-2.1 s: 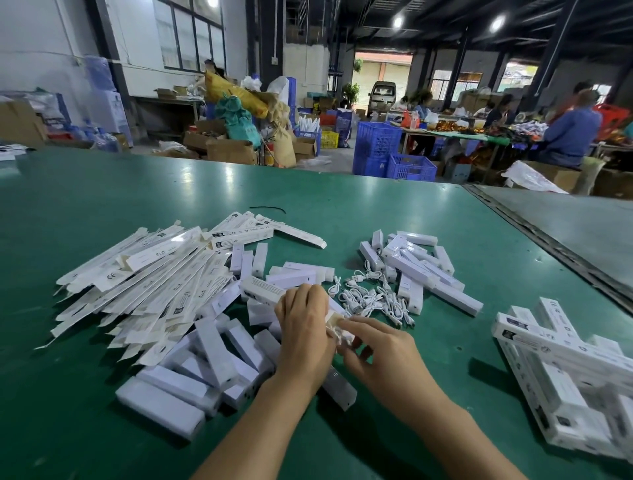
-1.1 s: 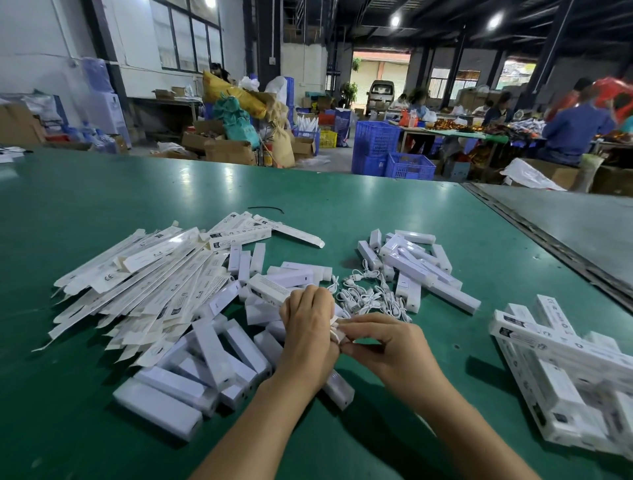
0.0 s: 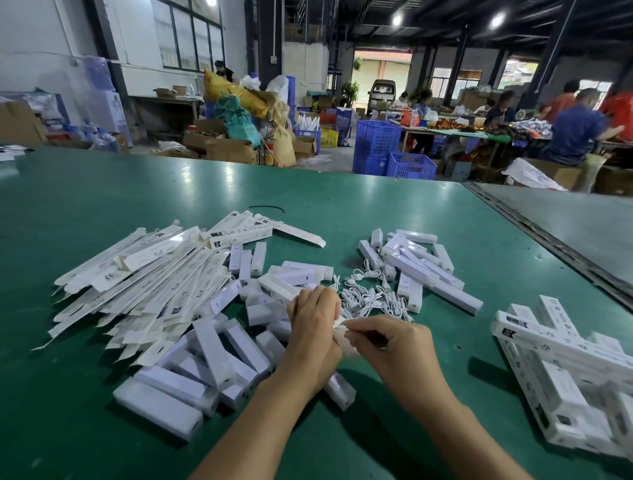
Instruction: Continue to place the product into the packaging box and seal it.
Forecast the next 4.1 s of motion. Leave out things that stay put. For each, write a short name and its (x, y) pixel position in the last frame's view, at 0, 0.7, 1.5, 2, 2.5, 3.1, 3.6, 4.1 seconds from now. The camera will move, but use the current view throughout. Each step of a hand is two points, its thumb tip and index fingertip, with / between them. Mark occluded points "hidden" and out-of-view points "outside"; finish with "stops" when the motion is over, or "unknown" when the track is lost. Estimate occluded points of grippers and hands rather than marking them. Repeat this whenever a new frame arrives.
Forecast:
long white printed carton: (295, 301) (324, 309) (338, 302) (345, 301) (335, 284) (339, 302) (342, 293) (344, 289)
left hand: (311, 347)/(335, 321) (350, 337)/(352, 309) (354, 312)/(352, 286) (360, 322)/(364, 295) (347, 306)/(349, 281) (356, 314)/(353, 286) (349, 312)/(362, 294) (360, 330)/(366, 292)
right hand: (350, 338)/(347, 328) (359, 325)/(370, 337) (358, 325)/(365, 328) (369, 316)/(382, 329) (369, 341)/(355, 326) (362, 341)/(355, 309) (360, 328)/(367, 318) (364, 324)/(367, 311)

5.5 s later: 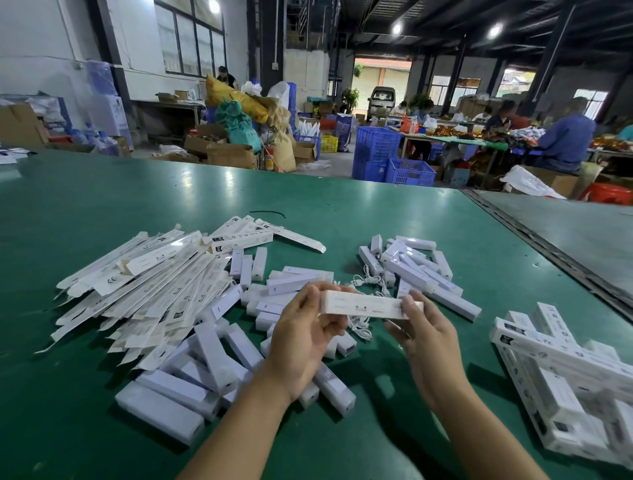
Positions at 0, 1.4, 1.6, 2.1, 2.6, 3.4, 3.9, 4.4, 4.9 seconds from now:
long white printed carton: (370, 306) (507, 268) (547, 323) (595, 343) stops
long white printed carton: hidden hidden hidden hidden hidden hidden (195, 291) (255, 243) (332, 307)
left hand: (316, 285)/(339, 292) (309, 287)/(323, 285) (309, 288)/(322, 286) (315, 299)/(318, 298) (314, 306)/(319, 307) (239, 293)/(227, 271) (239, 289)/(213, 286) (254, 249)/(263, 237) (354, 280)/(338, 277)
right hand: (404, 301)/(405, 290) (456, 298)/(439, 291) (477, 303)/(462, 300) (480, 306)/(478, 303) (500, 305)/(477, 300) (448, 301)/(440, 302) (429, 305)/(421, 306) (415, 306)/(405, 306) (367, 314)/(344, 334)

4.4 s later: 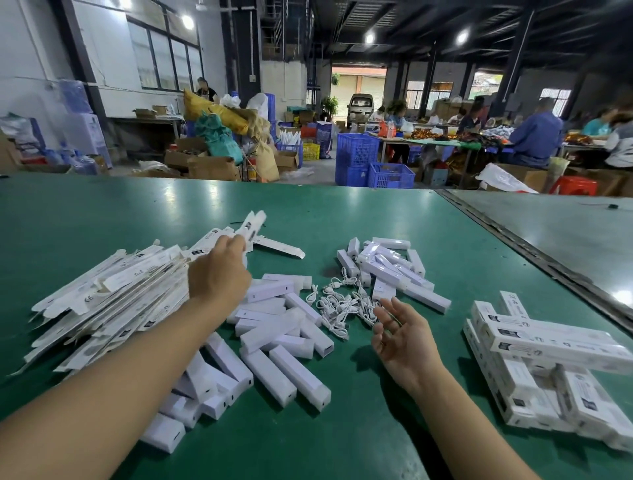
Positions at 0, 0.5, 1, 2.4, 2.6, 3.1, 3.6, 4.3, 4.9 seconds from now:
long white printed carton: (229, 253) (303, 309) (307, 309) (323, 288) (320, 286) (313, 294) (320, 292) (312, 291) (320, 285)
left hand: (229, 259)/(237, 247) (321, 282)/(308, 280) (310, 292)/(310, 278) (348, 321)/(338, 292) (343, 323)/(333, 291) (322, 309)/(324, 294) (323, 314)/(334, 298) (333, 318)/(332, 292) (335, 315)/(338, 308)
right hand: (384, 302)/(375, 303) (335, 313)/(316, 333) (311, 338)/(309, 332) (342, 320)/(329, 305) (337, 322)/(341, 312) (328, 337)/(325, 314) (333, 320)/(334, 306) (337, 320)/(335, 310) (337, 319)/(342, 305)

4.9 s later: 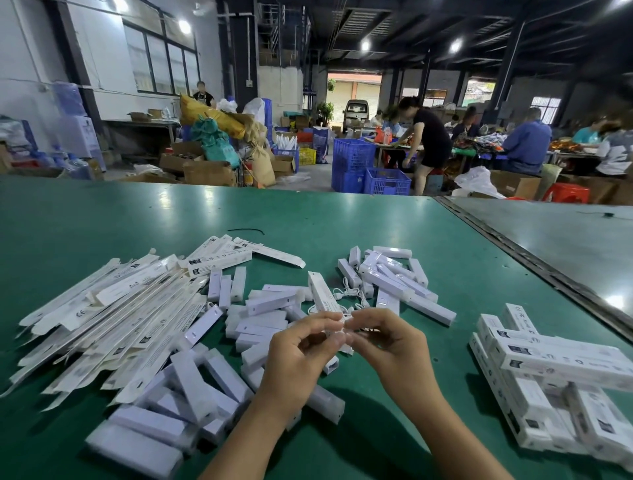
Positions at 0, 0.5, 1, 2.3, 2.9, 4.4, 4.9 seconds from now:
long white printed carton: (326, 301) (337, 319) (302, 318) (254, 315) (275, 318) (260, 317) (255, 317)
white rectangular light bar: (393, 304) (393, 304) (390, 305) (352, 313) (344, 319) hidden hidden
coiled white cable: hidden hidden hidden hidden hidden (367, 331) (355, 344)
left hand: (342, 334)/(346, 325) (293, 306)/(313, 294) (297, 307)/(303, 314) (264, 306)/(253, 306) (285, 312)/(264, 302) (274, 310)/(259, 309) (268, 309)/(252, 306)
right hand: (345, 338)/(350, 322) (348, 343)/(347, 310) (370, 325)/(372, 310) (374, 314)/(379, 320) (351, 321)/(346, 327) (343, 344)/(350, 338) (357, 353)/(369, 358)

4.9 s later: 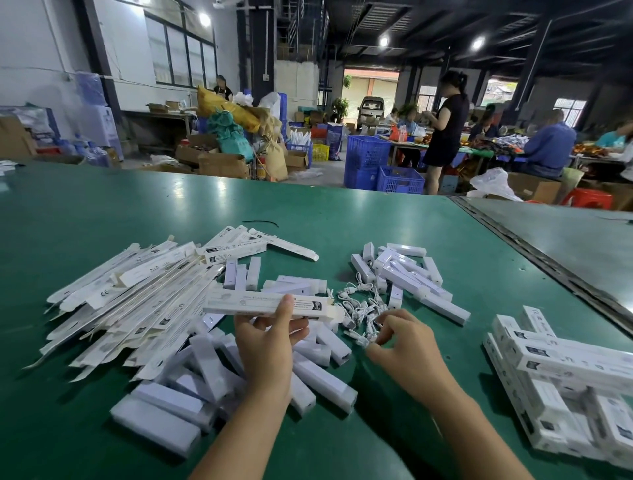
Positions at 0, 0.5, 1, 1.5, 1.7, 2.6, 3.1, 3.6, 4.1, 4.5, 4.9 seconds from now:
long white printed carton: (272, 305) (271, 305) (270, 305) (271, 306) (272, 306) (286, 306) (289, 316) (283, 323) (283, 317) (290, 305) (299, 307)
coiled white cable: (369, 337) (363, 365) (362, 363) (359, 363) (360, 362) (357, 327) (337, 324) (331, 322) (338, 320) (366, 315) (365, 318)
left hand: (285, 298)/(269, 294) (284, 298)/(268, 294) (283, 297)/(270, 295) (285, 298)/(271, 295) (285, 298)/(271, 295) (304, 302)/(284, 294) (322, 312)/(307, 304) (316, 309)/(296, 311) (313, 309)/(304, 305) (308, 308)/(293, 296) (325, 314)/(310, 297)
right hand: (371, 346)/(383, 351) (351, 382)/(365, 351) (341, 378)/(350, 357) (337, 374)/(360, 361) (340, 376)/(358, 358) (360, 333)/(353, 308) (338, 336)/(342, 320) (318, 337)/(328, 310) (330, 337)/(334, 309) (363, 315)/(372, 297) (359, 320)/(367, 322)

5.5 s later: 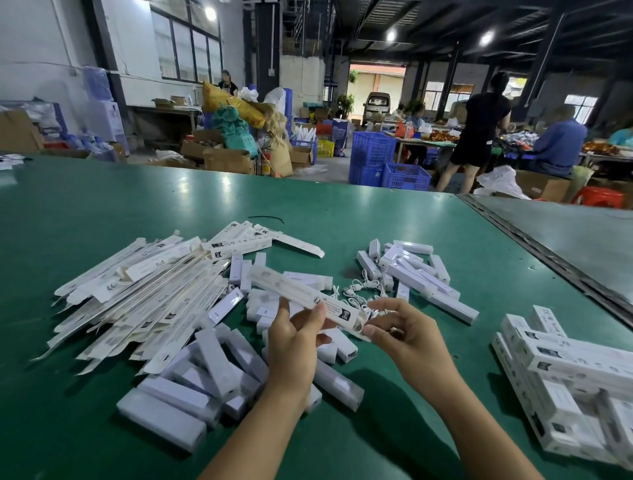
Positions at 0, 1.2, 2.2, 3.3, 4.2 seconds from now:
long white printed carton: (307, 299) (328, 302) (333, 289) (340, 291) (512, 302)
left hand: (318, 304)/(315, 292) (351, 316)/(336, 288) (351, 308)/(352, 290) (353, 315)/(354, 300) (347, 324)/(342, 292)
right hand: (362, 329)/(366, 308) (373, 332)/(355, 306) (365, 321)/(363, 305) (355, 324)/(355, 321) (458, 298)/(447, 303)

